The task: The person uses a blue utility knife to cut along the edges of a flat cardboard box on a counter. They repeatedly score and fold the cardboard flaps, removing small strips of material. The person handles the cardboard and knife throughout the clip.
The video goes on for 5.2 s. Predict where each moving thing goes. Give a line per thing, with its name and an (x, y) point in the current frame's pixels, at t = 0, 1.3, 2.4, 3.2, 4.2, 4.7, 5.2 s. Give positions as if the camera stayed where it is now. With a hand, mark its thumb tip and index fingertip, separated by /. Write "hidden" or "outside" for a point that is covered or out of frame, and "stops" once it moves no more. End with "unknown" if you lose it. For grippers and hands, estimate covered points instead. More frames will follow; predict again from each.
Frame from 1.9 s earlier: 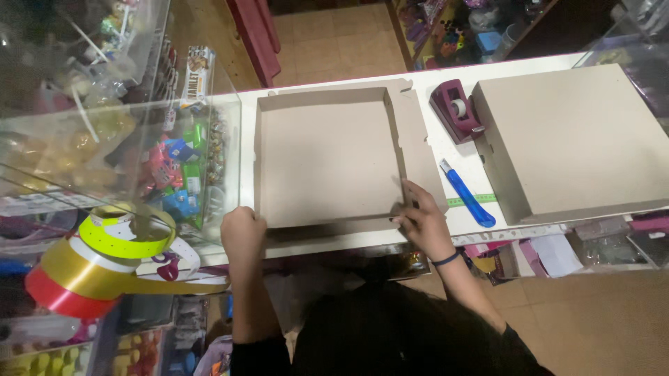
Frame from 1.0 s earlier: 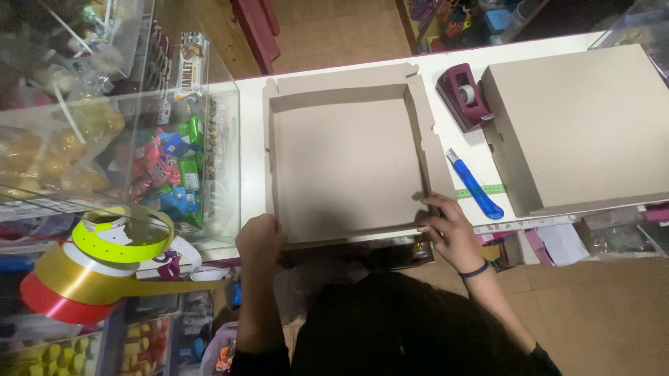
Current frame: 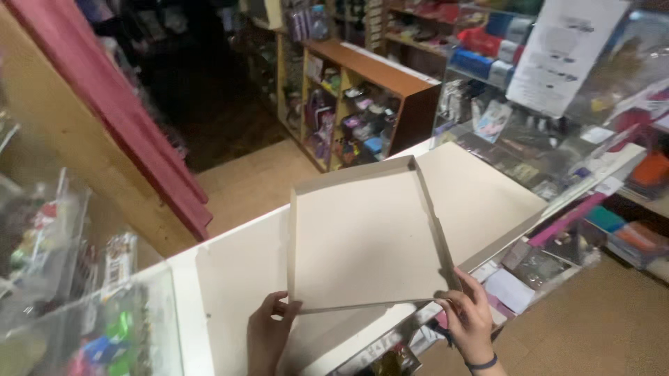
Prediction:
folded cardboard tray: (366, 238) (457, 194) (450, 200) stops
flat die-cut cardboard sheet: (261, 287) (261, 287) (261, 287) (284, 273) stops
left hand: (299, 303)/(290, 297) (375, 306)/(374, 296) (357, 330)/(348, 308) (311, 354)/(304, 338) (300, 357)/(298, 346) stops
right hand: (439, 301)/(443, 295) (445, 251)/(448, 246) (423, 260)/(423, 257) (377, 298)/(372, 288) (368, 288)/(357, 261) (376, 282)/(364, 253) (363, 318)/(349, 298)

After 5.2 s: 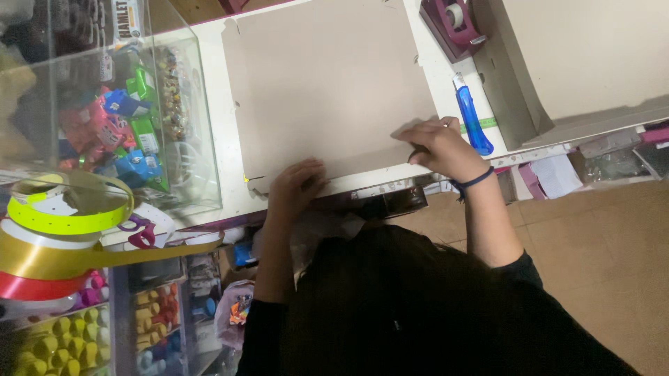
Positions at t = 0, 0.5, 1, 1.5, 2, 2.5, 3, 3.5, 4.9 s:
left hand: (326, 180)/(324, 169) (325, 180)/(322, 171) (324, 180)/(321, 172) (325, 180)/(323, 176) (325, 180)/(321, 174) (322, 179)/(321, 175) (327, 182)/(323, 177) (322, 174)/(320, 172) (288, 167)/(279, 151)
right hand: (406, 165)/(398, 139) (410, 163)/(401, 139) (412, 160)/(405, 143) (399, 160)/(396, 147) (387, 162)/(382, 151) (384, 166)/(380, 156) (385, 171)/(374, 167) (386, 166)/(368, 163) (379, 140)/(379, 137)

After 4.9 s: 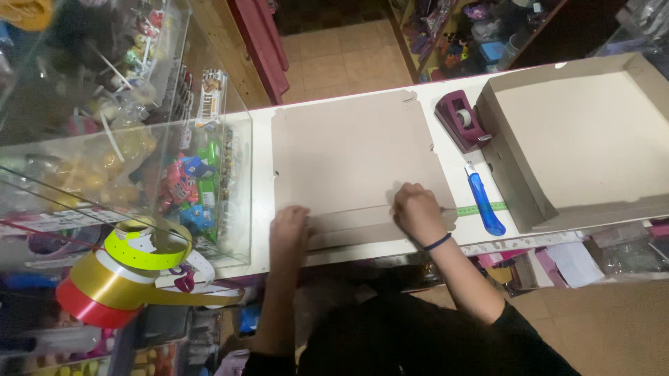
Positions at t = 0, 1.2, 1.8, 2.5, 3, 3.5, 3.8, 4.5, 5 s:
flat die-cut cardboard sheet: (355, 167) (354, 165) (357, 167) (358, 171) (357, 170) (355, 169) (355, 171) (370, 177) (380, 200)
left hand: (316, 229)/(310, 213) (378, 267)/(350, 219) (326, 250)/(293, 223) (312, 247)/(308, 236) (297, 240)/(302, 234) (349, 241)/(334, 226) (406, 228)/(406, 215) (419, 246)/(423, 243) (408, 275)/(412, 271)
right hand: (399, 211)/(399, 209) (372, 236)/(375, 215) (390, 239)/(414, 210) (363, 239)/(357, 232) (387, 235)/(382, 226) (448, 212)/(447, 209) (456, 219)/(454, 211) (473, 217)/(487, 187) (446, 204)/(446, 191)

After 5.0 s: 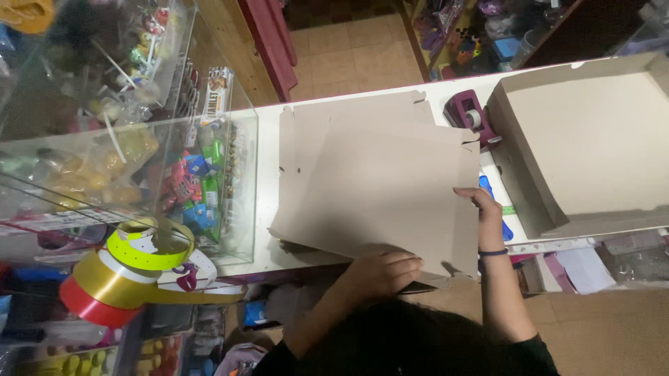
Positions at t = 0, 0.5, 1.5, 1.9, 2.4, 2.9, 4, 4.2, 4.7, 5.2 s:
flat die-cut cardboard sheet: (387, 198) (377, 190) (362, 164) (363, 165) (364, 161) stops
left hand: (414, 276)/(417, 272) (378, 265)/(374, 262) (308, 221)/(306, 201) (331, 246)/(331, 221) (323, 225)/(318, 226) (296, 215)/(288, 211) (341, 249)/(322, 209) (330, 246)/(307, 208) (307, 226)/(260, 202) (389, 237)/(373, 201)
right hand: (454, 205)/(455, 191) (450, 196)/(457, 186) (399, 240)/(397, 217) (403, 240)/(400, 216) (405, 219)/(401, 215) (399, 201)/(402, 202) (371, 250)/(389, 201) (386, 244)/(408, 198) (431, 223)/(437, 194) (446, 207)/(444, 198)

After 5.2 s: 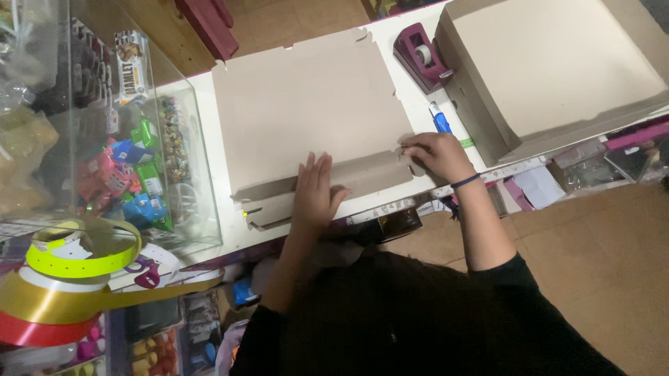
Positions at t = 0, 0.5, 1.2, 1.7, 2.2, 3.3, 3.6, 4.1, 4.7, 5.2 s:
flat die-cut cardboard sheet: (309, 115) (310, 115) (311, 118) (316, 135) (332, 150) (316, 131) (317, 125) stops
left hand: (353, 192)/(331, 159) (373, 174)/(368, 147) (385, 165)/(392, 155) (390, 192)/(394, 193) (384, 235)/(388, 236) (269, 204)/(265, 192) (280, 217)/(280, 209) (268, 200)/(259, 207) (321, 201)/(320, 179) (339, 220)/(315, 183)
right hand: (405, 151)/(402, 143) (399, 158)/(393, 134) (412, 155)/(413, 155) (425, 151)/(418, 139) (405, 136)/(397, 122) (356, 184)/(357, 180) (356, 179)/(358, 177) (382, 160)/(388, 158) (351, 177)/(340, 173) (337, 202)/(336, 175)

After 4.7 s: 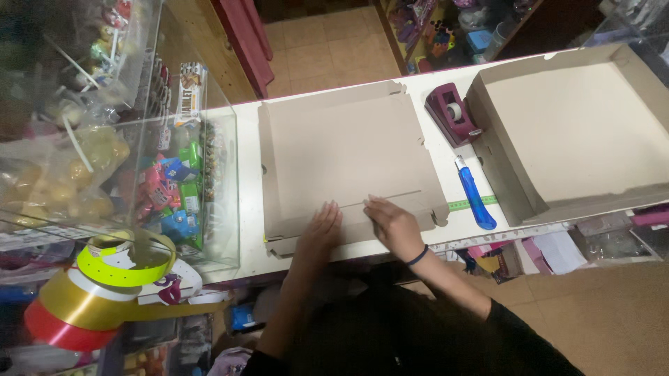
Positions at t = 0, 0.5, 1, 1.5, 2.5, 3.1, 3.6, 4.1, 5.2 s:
flat die-cut cardboard sheet: (348, 162) (347, 161) (342, 165) (343, 167) (344, 166) (344, 165) (344, 163) (343, 165) (334, 159)
blue utility knife: (474, 195) (474, 195) (474, 195) (474, 195) (474, 195) (474, 195) (474, 195) (474, 195) (431, 212)
left hand: (339, 235)/(341, 213) (355, 256)/(336, 216) (318, 248)/(294, 216) (335, 227)/(303, 197) (373, 221)/(373, 213) (382, 216)/(382, 205) (404, 210)/(404, 207) (403, 210)/(404, 207) (391, 192)/(394, 192)
right hand: (373, 216)/(363, 211) (356, 238)/(358, 212) (390, 220)/(404, 196) (454, 226)/(435, 198) (433, 212)/(433, 203) (433, 222)/(436, 205) (428, 212)/(433, 211) (435, 212)/(438, 212) (428, 219)/(421, 212)

